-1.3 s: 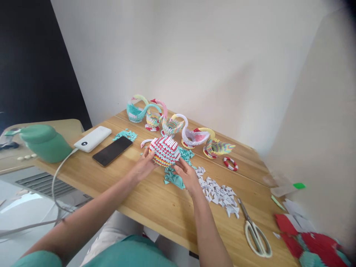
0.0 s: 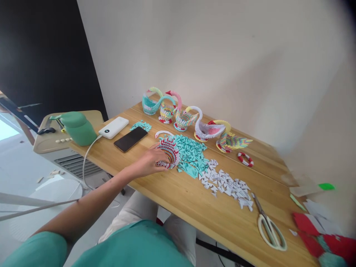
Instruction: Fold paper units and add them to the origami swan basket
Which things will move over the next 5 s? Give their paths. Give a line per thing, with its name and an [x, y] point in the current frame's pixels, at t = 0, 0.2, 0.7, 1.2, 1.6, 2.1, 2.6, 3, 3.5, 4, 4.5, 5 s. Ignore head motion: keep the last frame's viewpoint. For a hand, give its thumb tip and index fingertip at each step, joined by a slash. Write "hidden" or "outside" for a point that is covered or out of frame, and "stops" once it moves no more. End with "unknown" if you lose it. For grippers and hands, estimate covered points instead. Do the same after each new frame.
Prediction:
small teal paper piece: hidden hidden hidden hidden hidden [189, 172] [188, 181] [188, 181] [186, 184] stops
left hand: [169, 170]/[172, 166] [170, 167]/[170, 167] [168, 182]/[173, 172] [180, 198]/[181, 198] [179, 195]/[180, 196] [177, 190]/[178, 193] [182, 183]/[185, 177] [188, 179]/[182, 186] [186, 180]/[182, 184] [186, 191]/[185, 185] [185, 186]/[185, 187] [185, 185]/[184, 187]

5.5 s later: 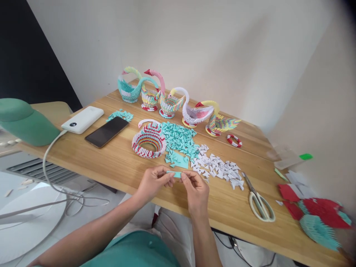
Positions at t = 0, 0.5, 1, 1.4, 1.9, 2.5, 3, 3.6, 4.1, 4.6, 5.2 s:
left hand: [175, 173]/[173, 179] [177, 175]/[173, 180] [172, 171]/[168, 178] [173, 172]/[169, 178] [174, 175]/[171, 180] [174, 174]/[170, 181] [172, 175]/[170, 181] [170, 171]/[166, 180] [172, 177]/[171, 181] [172, 177]/[171, 181] [170, 176]/[165, 184]
right hand: [183, 174]/[182, 175] [177, 177]/[177, 169] [173, 178]/[173, 169] [174, 176]/[174, 169] [176, 176]/[174, 181] [177, 175]/[174, 182] [172, 178]/[172, 181] [180, 185]/[170, 183] [178, 180]/[175, 181] stops

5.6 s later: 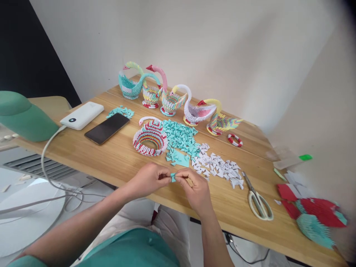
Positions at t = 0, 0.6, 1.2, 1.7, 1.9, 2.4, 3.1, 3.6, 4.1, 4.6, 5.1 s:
small teal paper piece: [173, 177] [175, 177] [175, 177] [176, 178] [176, 177] [177, 179] [178, 173] [177, 169] [178, 168] [178, 171] [177, 172]
left hand: [168, 178]/[161, 184] [176, 182]/[176, 183] [175, 181]/[175, 185] [177, 180]/[170, 190] [176, 180]/[170, 192] [176, 179]/[174, 183] [177, 174]/[175, 177] [176, 171]/[174, 170] [178, 171]/[176, 174] [176, 173]/[171, 184] [178, 176]/[176, 183]
right hand: [177, 176]/[175, 179] [179, 176]/[175, 175] [179, 177]/[175, 178] [180, 171]/[178, 178] [180, 170]/[178, 177] [180, 173]/[179, 179] [183, 173]/[180, 172] [185, 174]/[180, 171] [188, 177]/[178, 177] [184, 175]/[182, 174] [184, 172]/[183, 175]

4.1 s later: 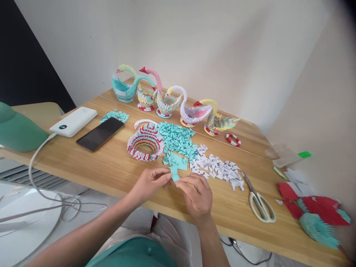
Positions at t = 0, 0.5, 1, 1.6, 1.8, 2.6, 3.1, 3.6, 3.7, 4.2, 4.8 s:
small teal paper piece: [175, 174] [175, 177] [173, 177] [173, 176] [178, 174] [176, 181] [174, 183] [176, 184] stops
left hand: [175, 176]/[173, 180] [173, 179]/[168, 191] [174, 181]/[174, 189] [180, 181]/[175, 185] [177, 177]/[173, 183] [179, 178]/[176, 182] [178, 178]/[175, 185] [180, 181]/[177, 185] stops
right hand: [185, 183]/[174, 184] [182, 180]/[179, 180] [181, 177]/[180, 180] [182, 179]/[181, 171] [180, 181]/[179, 172] [183, 179]/[181, 179] [184, 186]/[176, 186] [183, 181]/[180, 180] [183, 181]/[180, 182] [183, 186]/[175, 184] [183, 180]/[180, 182]

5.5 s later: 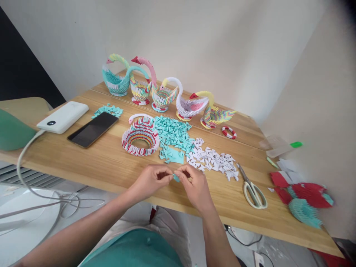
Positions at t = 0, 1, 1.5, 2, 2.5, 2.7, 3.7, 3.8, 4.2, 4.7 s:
small teal paper piece: [176, 177] [174, 169] stops

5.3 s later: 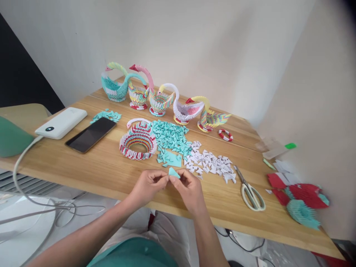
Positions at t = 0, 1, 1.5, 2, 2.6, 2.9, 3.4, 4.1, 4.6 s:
small teal paper piece: [174, 173] [173, 179] [171, 179] [171, 180] [172, 180] [173, 177] [168, 181] [167, 181] [169, 178]
left hand: [170, 178]/[168, 187] [171, 176]/[170, 187] [170, 176]/[168, 180] [172, 175]/[168, 182] stops
right hand: [172, 176]/[171, 178] [181, 178]/[171, 175] [180, 177]/[175, 177] [179, 177]/[175, 180] [175, 179]/[175, 181] [174, 178]/[175, 181] [178, 182]/[170, 182] [179, 181]/[171, 182] [176, 179]/[171, 182]

